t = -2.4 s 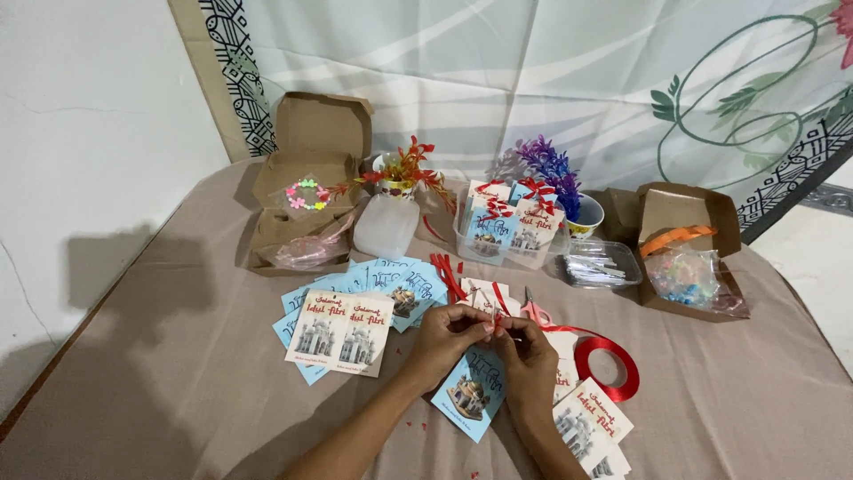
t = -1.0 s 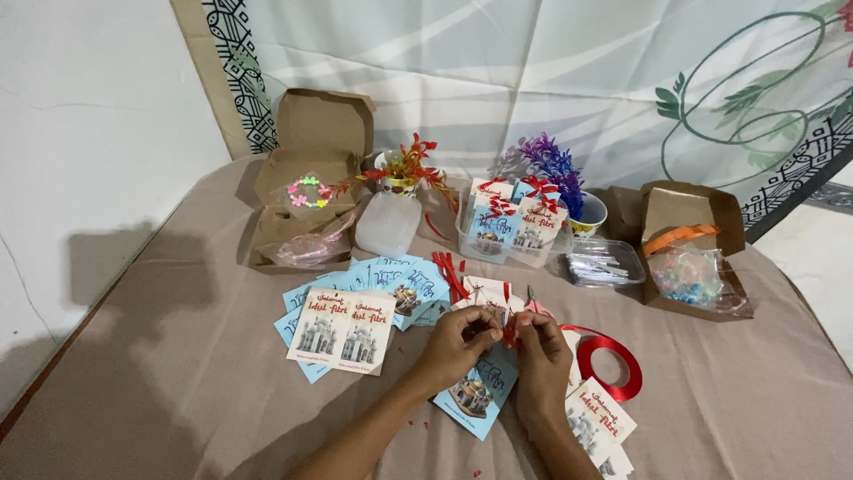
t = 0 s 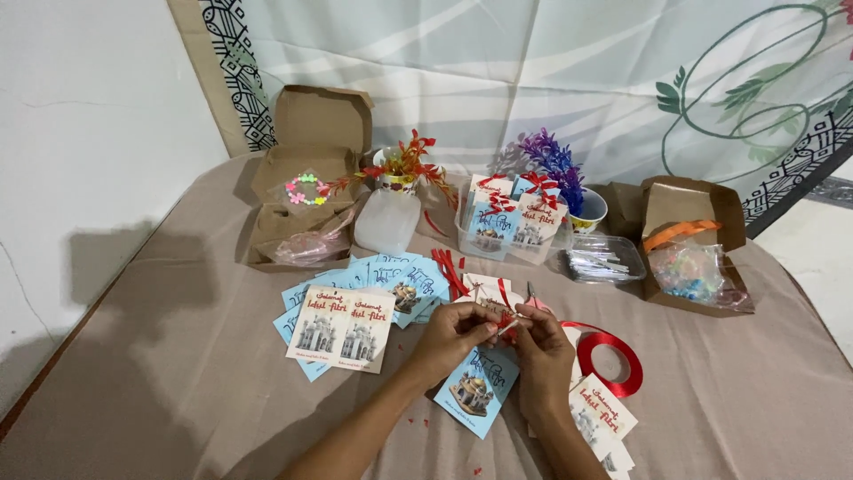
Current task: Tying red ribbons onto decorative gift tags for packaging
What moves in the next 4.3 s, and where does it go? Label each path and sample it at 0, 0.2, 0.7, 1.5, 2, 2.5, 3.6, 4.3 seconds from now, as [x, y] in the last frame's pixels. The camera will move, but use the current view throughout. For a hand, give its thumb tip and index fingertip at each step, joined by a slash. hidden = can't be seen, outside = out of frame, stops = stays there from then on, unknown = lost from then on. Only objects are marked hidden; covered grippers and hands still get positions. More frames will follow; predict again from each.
right hand: [518, 326]/[517, 309] [519, 326]/[518, 311] [522, 324]/[521, 311] [516, 323]/[509, 299] [505, 326]/[511, 302] [504, 329]/[502, 314] stops

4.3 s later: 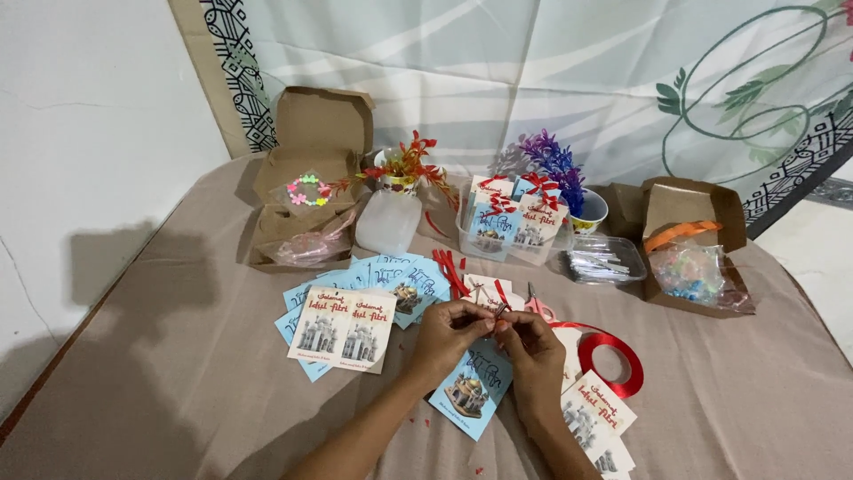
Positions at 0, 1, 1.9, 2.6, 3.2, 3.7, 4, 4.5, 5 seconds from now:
left hand: [492, 328]/[493, 320] [488, 326]/[489, 310] [498, 340]/[497, 323] [496, 336]/[497, 311] [495, 333]/[497, 322] [491, 332]/[495, 312] [488, 330]/[490, 316] [475, 320]/[477, 309] [465, 364]/[475, 347]
right hand: [500, 329]/[499, 319] [500, 328]/[499, 319] [504, 325]/[499, 324] [516, 321]/[509, 325] stops

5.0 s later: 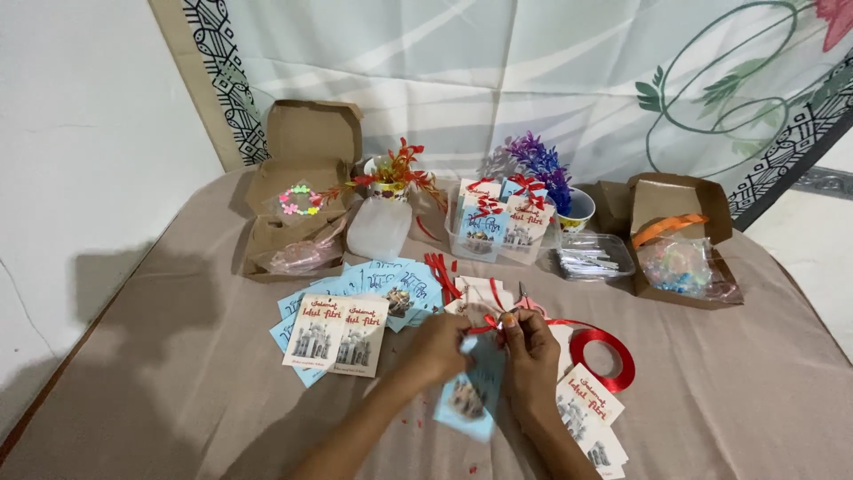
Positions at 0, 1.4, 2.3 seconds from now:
blue gift tag with mosque picture: [471, 388] [479, 343] [477, 342]
short red ribbon piece: [489, 325] [476, 335] [474, 339]
left hand: [460, 365]/[469, 347] [468, 324]/[471, 310] [470, 323]/[477, 317]
right hand: [507, 319]/[501, 324] [486, 333]/[481, 334] [481, 333]/[481, 336]

